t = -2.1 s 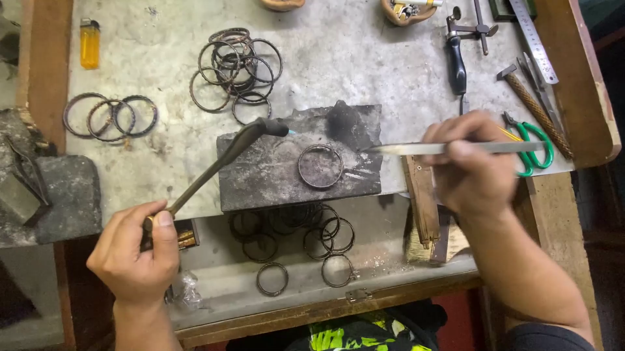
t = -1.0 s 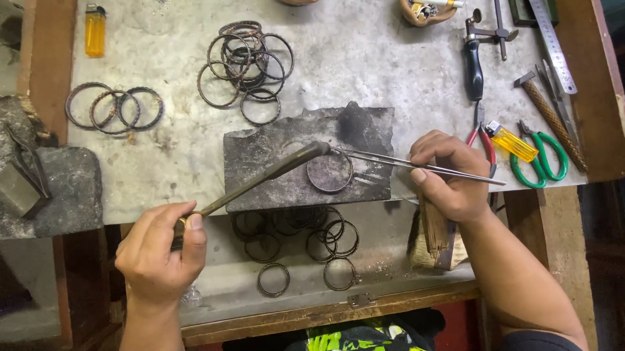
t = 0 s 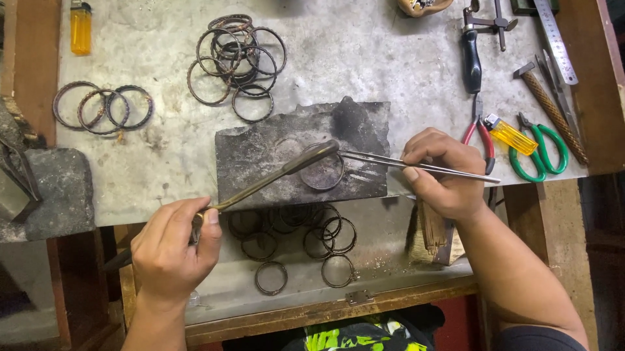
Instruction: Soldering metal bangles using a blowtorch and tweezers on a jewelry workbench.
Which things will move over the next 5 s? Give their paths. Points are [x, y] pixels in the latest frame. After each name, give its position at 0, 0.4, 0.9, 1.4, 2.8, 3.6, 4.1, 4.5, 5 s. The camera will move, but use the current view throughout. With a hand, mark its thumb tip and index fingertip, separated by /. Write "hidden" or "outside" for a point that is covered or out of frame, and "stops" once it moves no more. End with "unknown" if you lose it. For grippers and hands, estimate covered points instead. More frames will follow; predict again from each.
blowtorch: [269, 178] [260, 179] [249, 179] [256, 189] [257, 188] [258, 188] [257, 186] [220, 170] [223, 170]
long metal tweezers: [418, 167] [420, 167] [418, 180] [419, 182] [415, 181] [415, 182] [415, 182] [418, 179] [422, 154]
dark patterned metal bangle: [321, 169] [321, 169] [321, 169] [321, 169] [321, 169] [321, 169] [321, 169] [322, 167] [317, 155]
left hand: [213, 213]/[207, 202] [200, 212]/[197, 204] [177, 223]/[178, 210] [190, 222]/[188, 210] [194, 221]/[190, 210] [195, 221]/[192, 209] [193, 223]/[191, 209] [164, 221]/[160, 208] [161, 218]/[164, 207]
right hand: [405, 168]/[410, 161] [410, 169]/[413, 161] [405, 179]/[408, 175] [407, 180]/[410, 177] [399, 178]/[404, 176] [399, 178]/[404, 176] [399, 179]/[404, 176] [402, 178]/[407, 175] [396, 152]/[391, 148]

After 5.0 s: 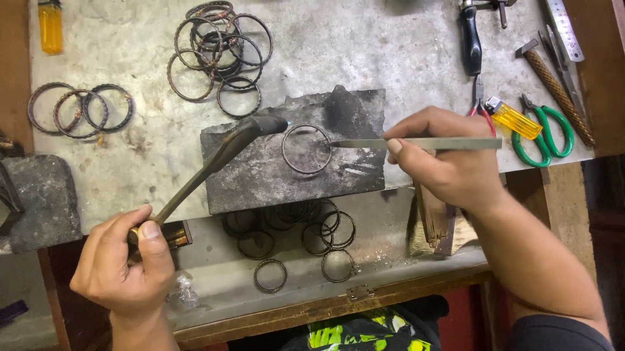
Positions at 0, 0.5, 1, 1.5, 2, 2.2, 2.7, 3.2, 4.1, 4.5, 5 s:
blowtorch: [209, 170] [212, 174] [173, 161] [178, 162] [215, 175] [234, 182] [236, 180] [235, 182] [233, 181] [244, 179] [242, 178]
long metal tweezers: [418, 143] [409, 102] [467, 81] [472, 81] [426, 120] [395, 156] [404, 168] [399, 168] [396, 168] [399, 171] [402, 170]
dark patterned metal bangle: [307, 149] [303, 140] [325, 174] [327, 182] [310, 167] [302, 179] stops
left hand: [144, 224]/[149, 211] [145, 227]/[150, 214] [113, 230]/[120, 217] [116, 231]/[124, 217] [147, 233]/[150, 216] [166, 227]/[167, 214] [165, 226]/[165, 214] [164, 226]/[165, 214] [164, 224]/[164, 213] [185, 220]/[181, 209] [180, 221]/[175, 209]
right hand: [390, 143]/[385, 138] [384, 111]/[378, 113] [463, 75]/[438, 79] [456, 86]/[435, 95] [392, 136]/[382, 134] [373, 159]/[365, 152] [391, 175]/[397, 164] [388, 174]/[391, 164] [384, 175]/[390, 164] [386, 172]/[389, 166] [390, 176]/[393, 167]

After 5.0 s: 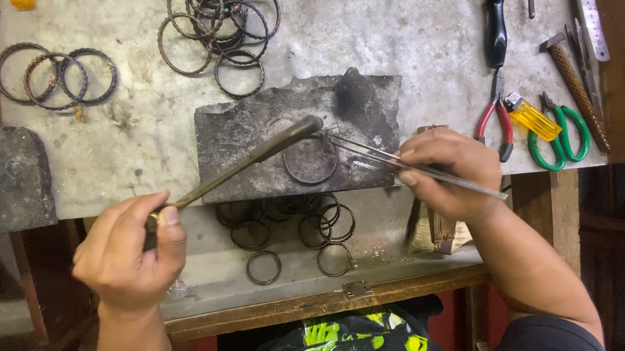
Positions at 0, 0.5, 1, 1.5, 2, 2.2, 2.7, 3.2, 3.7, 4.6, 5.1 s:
blowtorch: [239, 166] [233, 169] [178, 159] [97, 132] [28, 107] [40, 108] [217, 172] [210, 174] [224, 174] [234, 180] [235, 177]
long metal tweezers: [415, 167] [420, 124] [425, 130] [428, 129] outside outside [417, 152] [424, 175] [412, 135] [415, 158] [415, 166]
thin dark metal bangle: hidden hidden hidden [196, 6] [196, 6] [234, 33] [324, 130] [325, 130] [325, 130] [323, 130] [313, 130]
left hand: [169, 211]/[164, 196] [159, 212]/[158, 200] [98, 227]/[106, 208] [34, 235]/[53, 213] outside/[16, 211] outside/[23, 209] [136, 222]/[143, 208] [133, 222]/[137, 208] [151, 215]/[154, 203] [161, 217]/[161, 207] [159, 215]/[161, 206]
right hand: [402, 173]/[406, 163] [416, 123]/[413, 116] [421, 136]/[419, 129] [397, 141]/[389, 131] [262, 11]/[261, 5] [248, 10]/[249, 2] [396, 160]/[395, 144] [411, 179]/[411, 169] [409, 132]/[404, 127] [407, 164]/[406, 151] [403, 169]/[402, 160]

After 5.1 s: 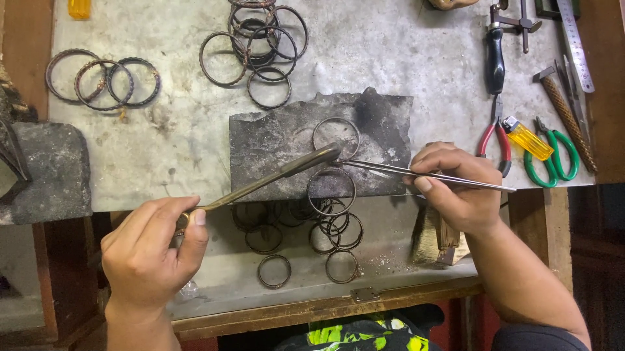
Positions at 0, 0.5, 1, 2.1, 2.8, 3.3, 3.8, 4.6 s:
blowtorch: [264, 179] [251, 175] [253, 173] stops
thin dark metal bangle: [336, 140] [340, 128] [350, 131] stops
left hand: [196, 210]/[195, 202] [182, 211]/[181, 203] [189, 207]/[188, 201] [196, 207]/[191, 198] [186, 211]/[187, 201] stops
right hand: [417, 178]/[416, 170] [411, 180]/[409, 170] [406, 185]/[407, 173] [404, 185]/[406, 172] [407, 182]/[408, 172] stops

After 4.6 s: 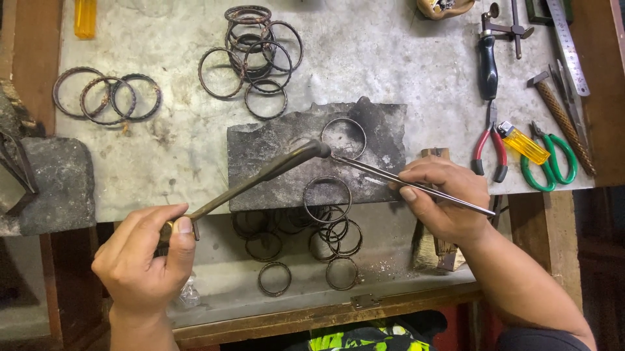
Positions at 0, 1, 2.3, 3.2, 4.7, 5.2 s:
blowtorch: [252, 181] [253, 182] [254, 181] [216, 160] [232, 169] [250, 177]
long metal tweezers: [412, 185] [413, 185] [414, 185] [436, 162] [435, 172] [430, 166]
thin dark metal bangle: [343, 139] [343, 139] [343, 139] [343, 139] [345, 159] [317, 157]
left hand: [182, 220]/[184, 210] [184, 220]/[186, 209] [187, 219]/[188, 209] [151, 213]/[156, 205] [168, 217]/[170, 207] [186, 217]/[185, 207]
right hand: [404, 188]/[401, 180] [405, 187]/[401, 180] [404, 187]/[401, 180] [425, 163]/[429, 150] [421, 172]/[423, 163] [426, 168]/[424, 160]

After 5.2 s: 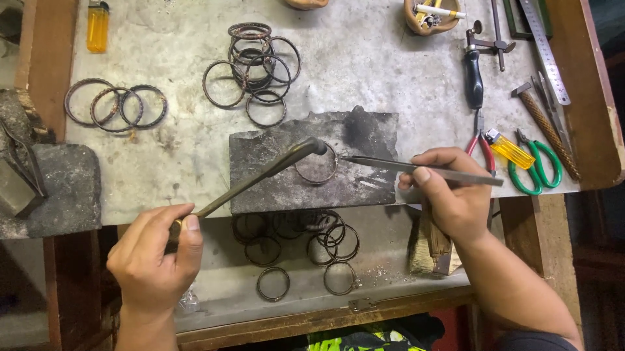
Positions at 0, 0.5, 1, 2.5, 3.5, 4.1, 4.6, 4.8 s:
long metal tweezers: [422, 170] [420, 167] [415, 165] [410, 190] stops
right hand: [418, 171]/[416, 163] [415, 167]/[412, 162] [408, 164]/[405, 159] [401, 194]/[405, 185] stops

